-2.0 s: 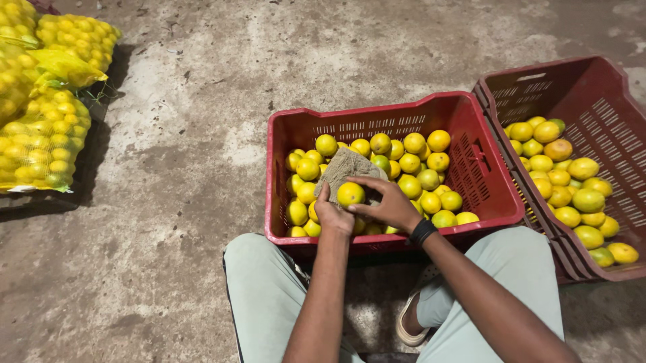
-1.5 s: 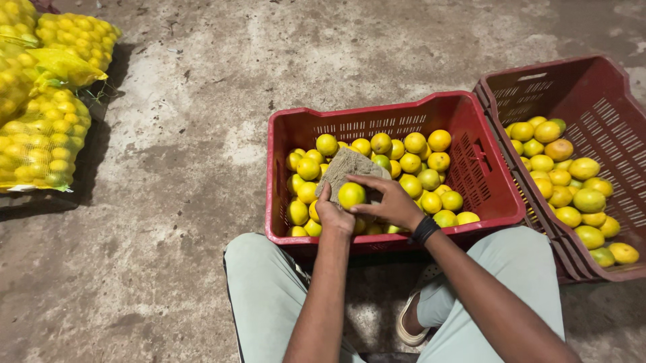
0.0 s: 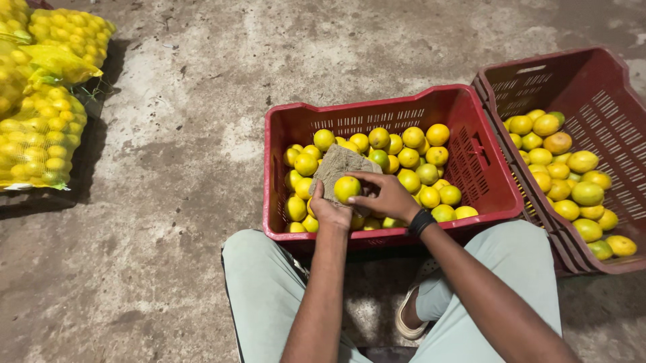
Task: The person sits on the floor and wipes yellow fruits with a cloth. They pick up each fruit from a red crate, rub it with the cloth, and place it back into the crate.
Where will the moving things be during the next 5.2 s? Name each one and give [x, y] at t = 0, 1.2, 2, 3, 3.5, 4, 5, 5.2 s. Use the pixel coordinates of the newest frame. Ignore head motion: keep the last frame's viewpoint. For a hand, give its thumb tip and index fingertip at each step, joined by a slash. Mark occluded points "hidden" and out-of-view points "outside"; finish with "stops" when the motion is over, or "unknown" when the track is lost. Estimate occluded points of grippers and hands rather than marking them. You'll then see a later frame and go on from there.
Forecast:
grey-beige cloth: [341, 165] [341, 173] [352, 173] [337, 179] [342, 182] [343, 168] [341, 176] [341, 169]
yellow-green citrus fruit: [347, 189] [564, 124] stops
yellow citrus fruit: [408, 182] [405, 180] [382, 146] [353, 169] [355, 161] [350, 193] [355, 170] [352, 185]
left hand: [320, 181]/[331, 168] [322, 175]/[327, 166] [324, 172]/[341, 160] [328, 172]/[347, 163] [328, 174]/[347, 164] [328, 174]/[351, 167] [330, 172]/[352, 164] [331, 172]/[357, 167]
right hand: [352, 200]/[350, 173] [407, 187]/[404, 169] [383, 165]/[383, 133] [350, 187]/[352, 155] [354, 186]/[354, 152] [356, 204]/[350, 172] [352, 185]/[360, 154] [356, 197]/[356, 166]

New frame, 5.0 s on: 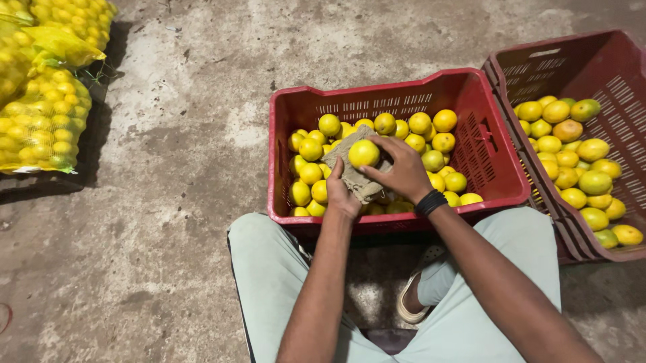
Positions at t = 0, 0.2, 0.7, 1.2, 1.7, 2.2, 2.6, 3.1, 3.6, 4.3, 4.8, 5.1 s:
grey-beige cloth: [348, 161] [348, 155] [353, 164] [351, 158] [345, 171] [350, 160] [351, 166] [347, 162] [350, 153] [345, 160] [353, 146] [348, 161]
yellow citrus fruit: [363, 154] [361, 170] [376, 200] [351, 214] [356, 253] [380, 145] [368, 148] [357, 163] [357, 170] [357, 160] [355, 176] [365, 162]
left hand: [337, 157]/[360, 149] [338, 157]/[365, 152] [335, 164]/[355, 155] [327, 162]/[347, 157] [322, 169]/[339, 159] [325, 159]/[347, 148] [334, 157]/[357, 149] [331, 158]/[359, 153] [332, 159]/[358, 154] [328, 158]/[354, 148] stops
right hand: [360, 170]/[368, 138] [364, 182]/[364, 151] [389, 208]/[371, 183] [363, 206]/[349, 195] [361, 272]/[339, 241] [371, 172]/[374, 135] [367, 166]/[370, 135] [369, 178]/[363, 147] [365, 179]/[361, 151] [364, 172]/[364, 144] [364, 183]/[357, 153] [362, 181]/[364, 145]

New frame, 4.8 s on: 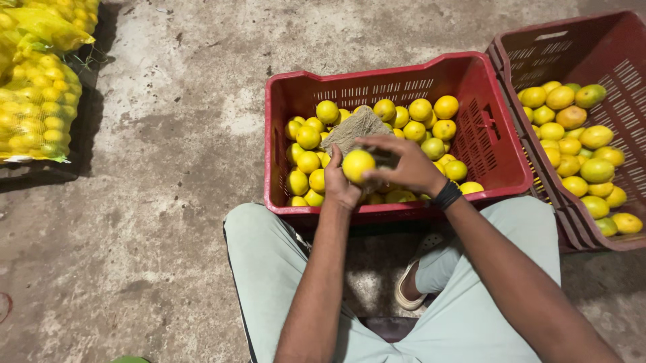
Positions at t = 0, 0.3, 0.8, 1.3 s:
grey-beige cloth: [356, 134] [350, 149] stops
yellow citrus fruit: [358, 165] [369, 150] stops
right hand: [368, 172]/[361, 141] [365, 170]/[368, 133] [368, 169]/[369, 134] [366, 160]/[375, 129]

